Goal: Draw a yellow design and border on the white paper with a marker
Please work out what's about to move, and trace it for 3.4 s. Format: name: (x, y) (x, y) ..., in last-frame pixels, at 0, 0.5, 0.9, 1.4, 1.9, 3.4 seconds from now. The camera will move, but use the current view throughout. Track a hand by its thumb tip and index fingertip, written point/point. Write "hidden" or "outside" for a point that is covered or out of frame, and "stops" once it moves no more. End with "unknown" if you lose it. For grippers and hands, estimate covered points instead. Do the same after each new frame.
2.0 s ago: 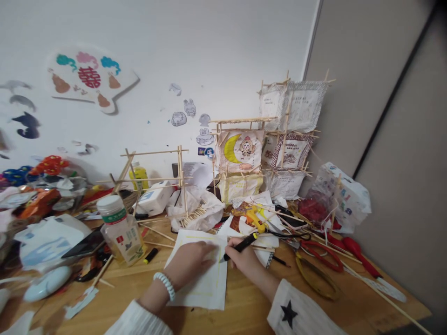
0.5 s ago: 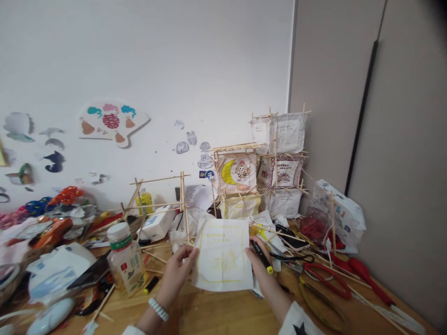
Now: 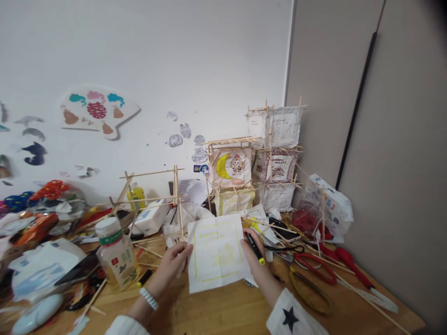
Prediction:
white paper with yellow drawing: (217, 252) (218, 256) (220, 264) stops
yellow marker with black barrel: (254, 248) (253, 248) (252, 251) (227, 268) (226, 270) (230, 265)
left hand: (194, 246)/(188, 258) (198, 251)/(195, 260) (206, 261)/(206, 265) (205, 270)/(203, 270) (203, 296)/(205, 271) (203, 297)/(204, 273)
right hand: (243, 240)/(242, 231) (242, 242)/(241, 234) (238, 241)/(232, 240) (211, 279)/(213, 286) (211, 281)/(212, 290) (216, 273)/(218, 283)

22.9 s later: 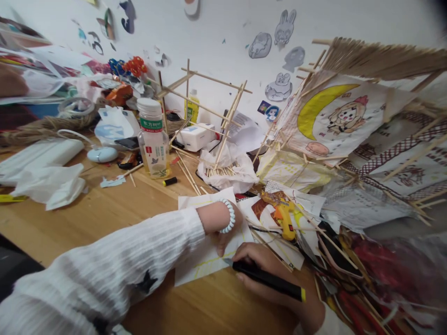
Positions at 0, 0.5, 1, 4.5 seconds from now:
yellow marker with black barrel: (267, 278) (271, 275) (273, 272) (285, 261)
left hand: (221, 259)/(220, 241) (230, 240)/(227, 233) (220, 253)/(223, 238) (217, 257)/(217, 238)
right hand: (241, 271)/(235, 270) (247, 273)/(241, 269) (248, 271)/(243, 264) (260, 259)/(257, 259)

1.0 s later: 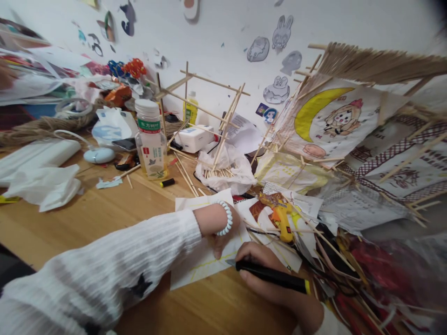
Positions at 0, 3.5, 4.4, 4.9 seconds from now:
yellow marker with black barrel: (270, 274) (282, 264) (276, 270) (283, 266)
left hand: (217, 256)/(221, 240) (214, 260)/(214, 240) (227, 254)/(224, 237) (227, 254)/(222, 241)
right hand: (245, 274)/(239, 266) (257, 262)/(254, 261) (252, 264)/(247, 263) (260, 263)/(259, 264)

